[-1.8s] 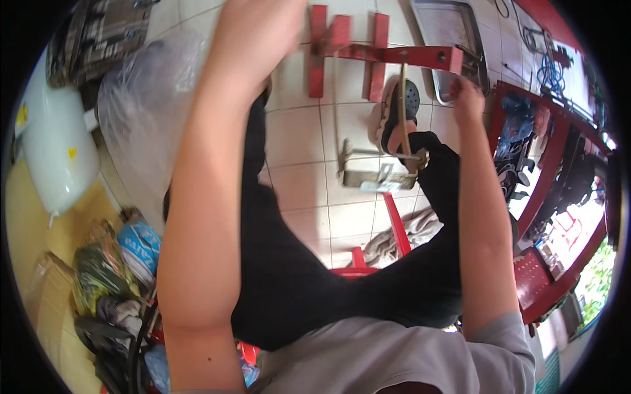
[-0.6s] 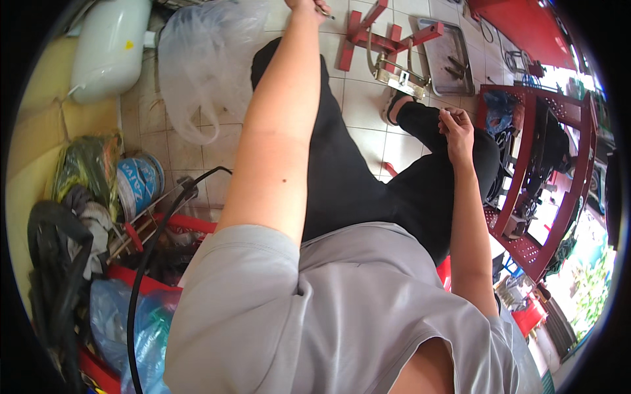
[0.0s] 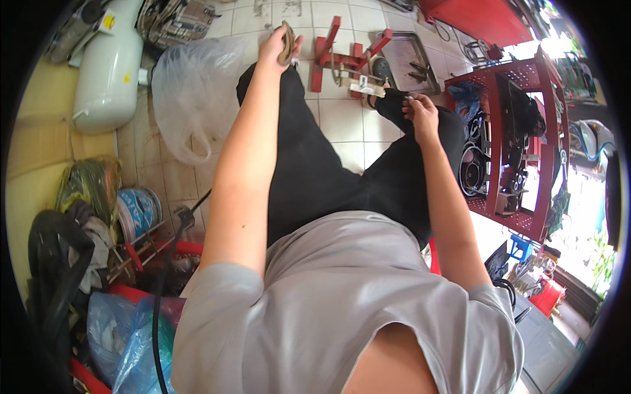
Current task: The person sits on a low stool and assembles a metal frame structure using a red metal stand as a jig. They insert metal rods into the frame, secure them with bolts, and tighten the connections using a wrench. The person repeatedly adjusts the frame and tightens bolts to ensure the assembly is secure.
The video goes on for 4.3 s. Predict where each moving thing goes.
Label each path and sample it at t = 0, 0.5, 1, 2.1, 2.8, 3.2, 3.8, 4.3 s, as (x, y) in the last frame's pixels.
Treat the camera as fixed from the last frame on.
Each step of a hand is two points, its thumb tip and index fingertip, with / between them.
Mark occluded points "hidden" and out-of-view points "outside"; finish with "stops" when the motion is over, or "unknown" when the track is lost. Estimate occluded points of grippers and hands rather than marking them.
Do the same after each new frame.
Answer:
silver combination wrench: (295, 61) (348, 51) (345, 60) (343, 57) hidden hidden (347, 67) (350, 70)
curved slotted metal bracket: (287, 43) (350, 58) (352, 63) (346, 56) (336, 66) (337, 69) (345, 72) (352, 75)
steel bolt: (407, 98) (412, 60) hidden hidden (361, 60) (360, 59) (362, 63) (364, 67)
left hand: (283, 26)/(292, 33) (360, 44)/(358, 47) (353, 63)/(347, 63) (353, 53)/(350, 56) (343, 54)/(343, 58) (343, 58)/(341, 59) (352, 65)/(348, 64) (354, 66)/(352, 66)
right hand: (411, 98)/(408, 96) (414, 62)/(410, 62) (375, 69)/(374, 69) (368, 63)/(369, 63) (363, 61)/(364, 63) (362, 60)/(364, 61) (369, 64)/(369, 63) (367, 69)/(362, 66)

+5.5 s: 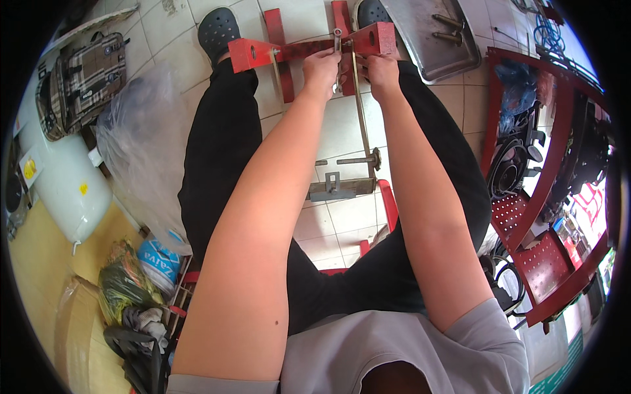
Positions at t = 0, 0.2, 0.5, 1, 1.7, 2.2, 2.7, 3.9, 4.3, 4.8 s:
silver combination wrench: (337, 61) (339, 61) (344, 58) (339, 53) (352, 62) (321, 44) (339, 40) (349, 47) (349, 47) (342, 49)
curved slotted metal bracket: (343, 71) (345, 71) (349, 72) (346, 72) (360, 72) (355, 67) (362, 72) (366, 77) (362, 77) (360, 77)
steel bolt: (360, 57) (361, 56) (361, 57) hidden hidden (359, 43) stops
left hand: (339, 52)/(343, 50) (340, 52)/(342, 50) (347, 54)/(348, 50) (343, 58)/(343, 51) (355, 54)/(353, 52) (330, 49)/(331, 54) (361, 62)/(353, 47) (368, 67)/(359, 65) (361, 64)/(356, 63) (363, 66)/(354, 64)
right hand: (367, 57)/(358, 49) (367, 58)/(357, 48) (365, 57)/(356, 47) (362, 55)/(346, 61) (354, 76)/(356, 55) (361, 77)/(358, 58) (363, 77)/(356, 60) (380, 84)/(373, 81) (381, 101)/(375, 97) (367, 94)/(371, 99)

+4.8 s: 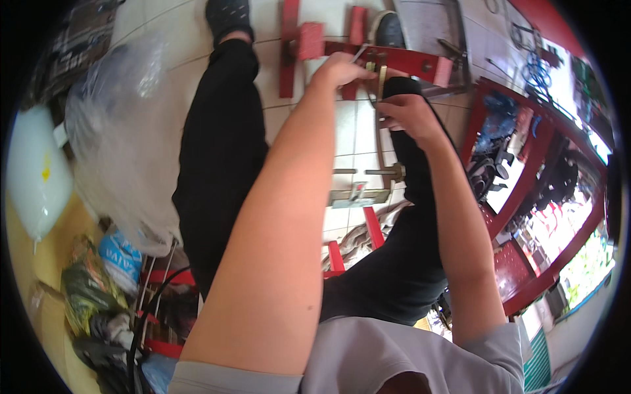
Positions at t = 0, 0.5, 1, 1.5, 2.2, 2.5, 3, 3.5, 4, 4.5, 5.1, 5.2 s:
silver combination wrench: (358, 55) (342, 65) (347, 62) (336, 66) (335, 74) (332, 83) (325, 98) (331, 97) (339, 74) (352, 71) (355, 70) (356, 68)
curved slotted metal bracket: (372, 87) (369, 79) (369, 80) (360, 79) (355, 85) (353, 87) (350, 91) (354, 89) (360, 90) (369, 85) stops
small dark fastening screw: hidden hidden hidden hidden (410, 78) (427, 69) (359, 105) (367, 104) (373, 105) (383, 110) stops
left hand: (376, 77)/(365, 72) (368, 76)/(355, 76) (368, 75)/(355, 73) (357, 73)/(353, 72) (355, 79)/(352, 73) (350, 75)/(349, 71) (350, 74)/(350, 71) (358, 74)/(354, 74) (358, 75)/(354, 75) (373, 74)/(369, 75) stops
right hand: (380, 106)/(379, 110) (368, 103)/(377, 105) (365, 101)/(376, 105) (393, 79)/(396, 98) (416, 83)/(416, 83) (424, 71)/(426, 67) (367, 106)/(357, 109) (373, 101)/(368, 103) (377, 103)/(372, 105) (389, 106)/(384, 103) (389, 101)/(382, 109) (386, 100)/(381, 112)

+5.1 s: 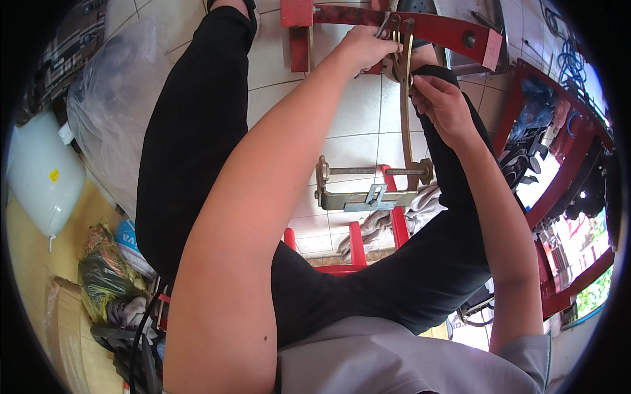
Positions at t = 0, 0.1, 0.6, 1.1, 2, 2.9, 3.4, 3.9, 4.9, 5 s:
silver combination wrench: (376, 39) (377, 37) (372, 40) (370, 38) (359, 42) (362, 41) (360, 43) (365, 38) (344, 60) (333, 195)
curved slotted metal bracket: (396, 59) (397, 58) (393, 58) (392, 59) (383, 55) (386, 57) (386, 58) (388, 58) (405, 69) (405, 69)
small dark fastening screw: (413, 87) (412, 85) (407, 85) (406, 82) (397, 82) (395, 82) (396, 84) (398, 85) hidden hidden
left hand: (400, 47)/(395, 49) (398, 45)/(393, 48) (397, 45)/(389, 49) (391, 45)/(386, 49) (381, 43)/(383, 42) (382, 43)/(383, 45) (380, 41)/(384, 45) (389, 45)/(384, 45) (351, 87)/(342, 89) (321, 216)/(323, 207)
right hand: (418, 78)/(410, 86) (415, 76)/(409, 89) (412, 78)/(408, 90) (418, 72)/(411, 83) (403, 78)/(397, 89) (400, 77)/(395, 89) (399, 80)/(395, 83) (406, 74)/(397, 75) (489, 142)/(473, 137) (468, 192)/(463, 180)

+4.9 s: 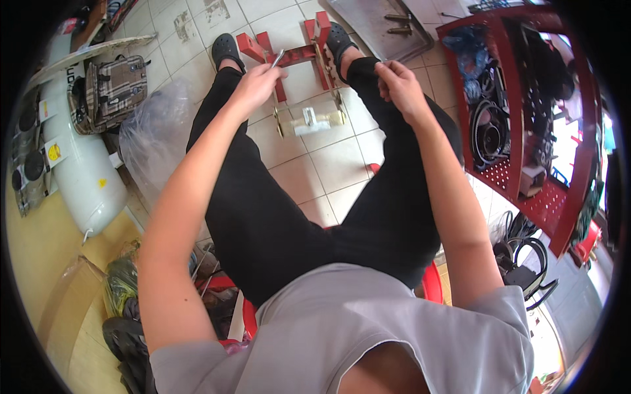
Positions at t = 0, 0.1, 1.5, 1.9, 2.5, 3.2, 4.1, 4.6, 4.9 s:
silver combination wrench: (275, 63) (268, 99) (322, 56) (305, 65) (313, 65) (306, 59) (306, 53) (318, 74) (379, 54)
small dark fastening screw: hidden hidden hidden hidden hidden (335, 51) (335, 51) (335, 64) (335, 71)
cylindrical metal pin with crossbar: (398, 31) (398, 31) (398, 31) (398, 31) (398, 31) (417, 28) (401, 42) stops
left hand: (280, 71)/(283, 79) (263, 106)/(273, 118) (305, 73)/(305, 80) (310, 75)/(311, 75) (304, 53)/(320, 62) (314, 54)/(317, 74) (314, 47)/(317, 68) (309, 61)/(325, 65) (323, 48)/(323, 47)
right hand: (377, 66)/(374, 73) (376, 97)/(378, 98) (327, 61)/(331, 67) (312, 62)/(309, 68) (338, 91)/(338, 69) (428, 34)/(426, 36) (413, 24)/(420, 27) (344, 69)/(338, 63) (367, 67)/(368, 77)

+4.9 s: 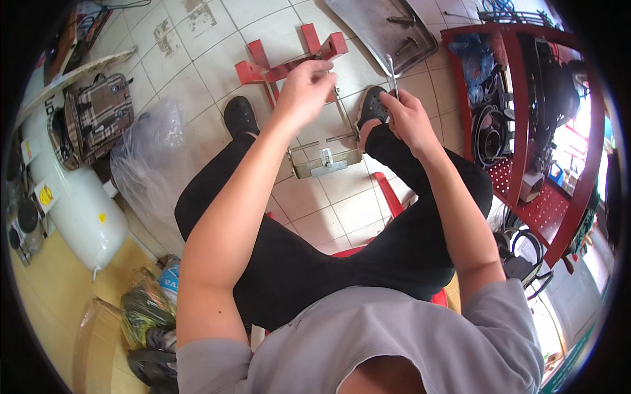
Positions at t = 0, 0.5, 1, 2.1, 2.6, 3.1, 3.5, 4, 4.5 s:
silver combination wrench: (393, 81) (348, 84) stops
left hand: (334, 75)/(331, 70) (330, 105)/(331, 102) (329, 106)/(337, 99) (332, 104)/(335, 100) (332, 103)/(331, 95) (325, 80)/(330, 82) (323, 81)/(325, 77) stops
right hand: (382, 96)/(380, 105) (338, 87)/(337, 97) (337, 92)/(337, 91) (338, 89)/(339, 97) (337, 92)/(335, 91) stops

